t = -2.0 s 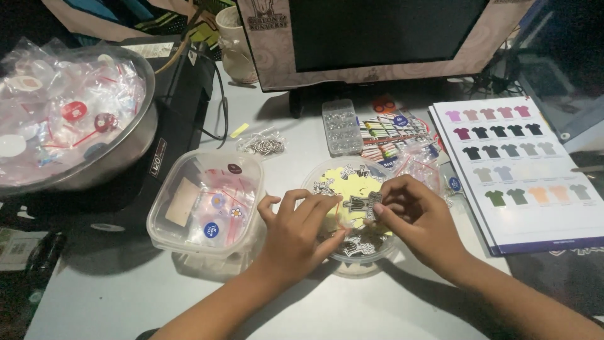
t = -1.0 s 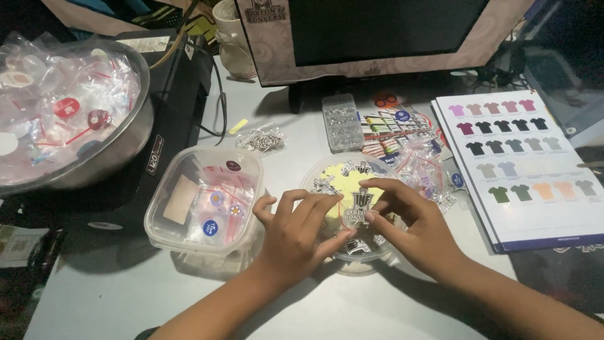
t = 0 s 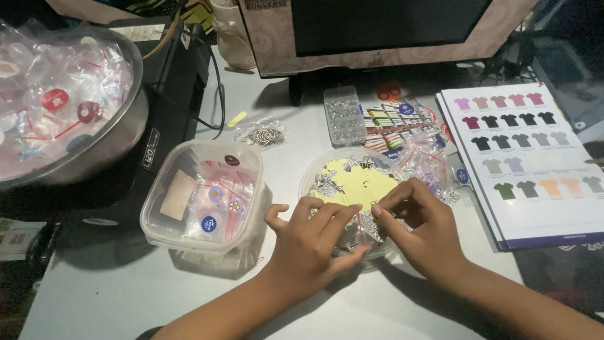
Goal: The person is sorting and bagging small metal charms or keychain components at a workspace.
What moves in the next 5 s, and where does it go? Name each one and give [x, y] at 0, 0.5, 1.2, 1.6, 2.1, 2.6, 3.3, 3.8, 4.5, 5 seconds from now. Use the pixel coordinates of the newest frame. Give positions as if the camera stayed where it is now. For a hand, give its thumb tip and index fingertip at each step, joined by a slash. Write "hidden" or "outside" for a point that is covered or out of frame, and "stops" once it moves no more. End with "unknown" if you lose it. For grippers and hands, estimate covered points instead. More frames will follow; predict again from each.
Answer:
small clear zip bag with flower charm: [351, 233] [352, 234] [348, 226] [354, 230] [355, 239] [351, 235] [357, 233] [337, 217] stops
black-and-white logo sticker: hidden hidden hidden hidden hidden hidden hidden hidden [391, 196] [372, 194]
left hand: [366, 243]/[355, 210] [370, 245]/[352, 211] [364, 236]/[345, 205] [369, 237]/[351, 208] [371, 240]/[353, 214] [372, 237]/[351, 211] [369, 235]/[354, 214] [356, 226]/[339, 194] stops
right hand: [375, 211]/[386, 211] [369, 215]/[379, 214] [363, 224]/[371, 213] [360, 227]/[354, 214] [360, 232]/[373, 233] [362, 229]/[362, 230] [364, 238]/[370, 235] [364, 218]/[359, 192] [376, 196]/[381, 192] [377, 202]/[379, 182]

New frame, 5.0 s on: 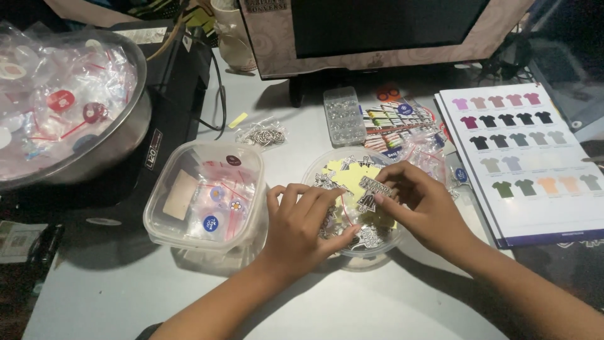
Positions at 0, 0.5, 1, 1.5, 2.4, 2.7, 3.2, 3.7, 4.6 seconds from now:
small clear zip bag with flower charm: [337, 214] [337, 216] [346, 219] [360, 229] [368, 230] [369, 233] [362, 232] [365, 234] [351, 214]
black-and-white logo sticker: [372, 193] [370, 205] [366, 217] [369, 224] hidden hidden hidden hidden hidden
left hand: [353, 224]/[343, 192] [354, 226]/[344, 191] [361, 227]/[347, 198] [367, 226]/[360, 203] [373, 235]/[363, 209] [375, 233]/[366, 217] [375, 239]/[361, 211] [377, 242]/[367, 213] [339, 209]/[337, 204]
right hand: [377, 200]/[378, 181] [376, 212]/[379, 203] [368, 216]/[374, 214] [369, 220]/[372, 219] [365, 223]/[366, 218] [367, 231]/[382, 228] [364, 229]/[366, 231] [363, 231]/[368, 234] [369, 216]/[360, 209]

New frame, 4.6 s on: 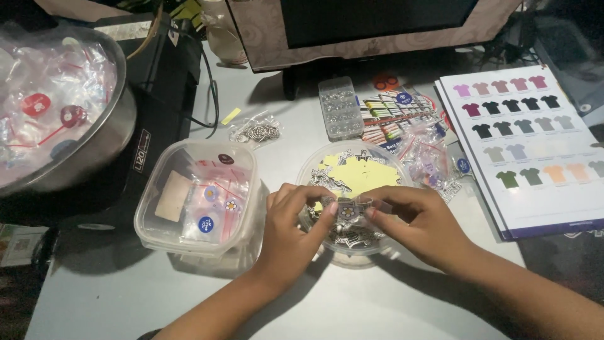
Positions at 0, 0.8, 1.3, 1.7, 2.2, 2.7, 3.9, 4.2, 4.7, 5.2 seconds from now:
small clear zip bag with flower charm: [347, 212] [352, 224] [339, 199] [355, 222] [329, 205] [328, 204] [344, 216] [349, 223] [346, 226] [347, 221]
black-and-white logo sticker: hidden hidden hidden hidden hidden [365, 189] [371, 200] [374, 205] [373, 207] [371, 209]
left hand: [334, 208]/[333, 202] [347, 217]/[340, 208] [337, 208]/[328, 180] [364, 228]/[357, 203] [349, 221]/[339, 194] [349, 220]/[339, 190] [355, 226]/[351, 199] [370, 239]/[357, 205] [369, 238]/[354, 203] [368, 233]/[353, 199]
right hand: [367, 214]/[357, 206] [367, 218]/[371, 216] [366, 210]/[364, 206] [363, 221]/[362, 207] [367, 216]/[369, 187] [377, 193]/[372, 186] [365, 212]/[368, 182] [359, 219]/[366, 196] [362, 221]/[370, 215] [374, 206]/[367, 209]

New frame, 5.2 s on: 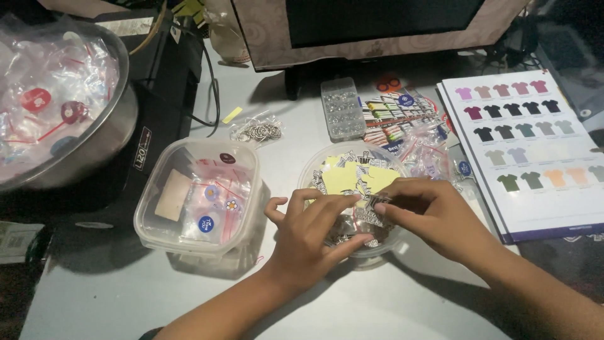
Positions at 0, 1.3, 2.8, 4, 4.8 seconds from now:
left hand: [371, 235]/[356, 201] [370, 228]/[353, 197] [365, 228]/[359, 195] [345, 212]/[343, 208] [344, 210]/[340, 200]
right hand: [377, 207]/[370, 211] [370, 212]/[383, 213] [361, 218]/[352, 207] [366, 214]/[360, 207] [362, 224]/[365, 223]

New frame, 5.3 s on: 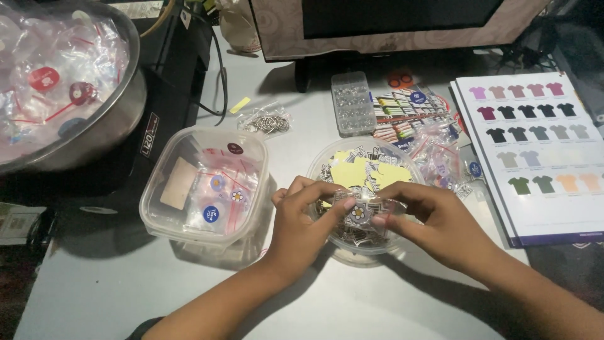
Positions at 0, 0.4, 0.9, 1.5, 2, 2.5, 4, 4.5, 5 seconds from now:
small clear zip bag with flower charm: [360, 210] [361, 214] [368, 210] [364, 200] [365, 223] [365, 226] [444, 155] stops
small clear zip bag with blue charm: [217, 183] [217, 183] [217, 183] [217, 183] [217, 183] [217, 183] [217, 183] [217, 183] [239, 178]
left hand: [353, 205]/[344, 195] [354, 206]/[348, 197] [357, 209]/[351, 199] [346, 205]/[344, 183] [357, 212]/[354, 208] [364, 220]/[359, 220] [358, 223]/[359, 205] [314, 220]/[303, 222] [215, 175]/[215, 174]
right hand: [376, 220]/[376, 208] [375, 221]/[375, 213] [383, 211]/[381, 210] [387, 194]/[382, 193] [388, 205]/[380, 204] [380, 222]/[382, 205] [478, 128]/[496, 100] [427, 207]/[466, 189] [382, 250]/[393, 257]

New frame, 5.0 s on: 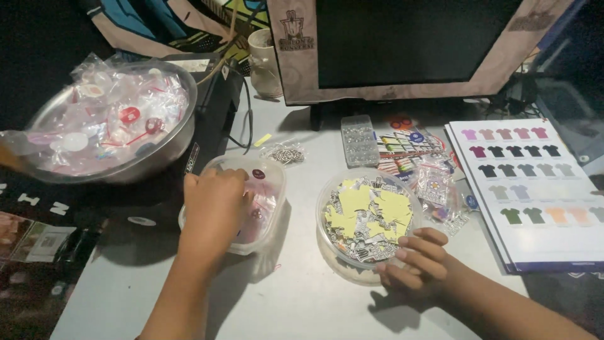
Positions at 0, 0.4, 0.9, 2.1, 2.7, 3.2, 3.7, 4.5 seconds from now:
small clear zip bag with blue charm: [268, 197] [287, 190] [317, 181] [366, 230] [370, 228] [367, 230] [371, 237] [351, 222]
left hand: [242, 195]/[242, 194] [238, 200]/[246, 188] [301, 191]/[296, 194] [377, 251]/[361, 222] [363, 241]/[356, 247] [378, 254]/[362, 235] [379, 242]/[371, 222] [355, 234]/[353, 207]
right hand: [381, 264]/[390, 269] [384, 260]/[388, 264] [379, 256]/[379, 251] [371, 242]/[381, 243] [369, 245]/[380, 247] [383, 237]/[379, 228] [378, 238]/[376, 227] [385, 220]/[387, 203]

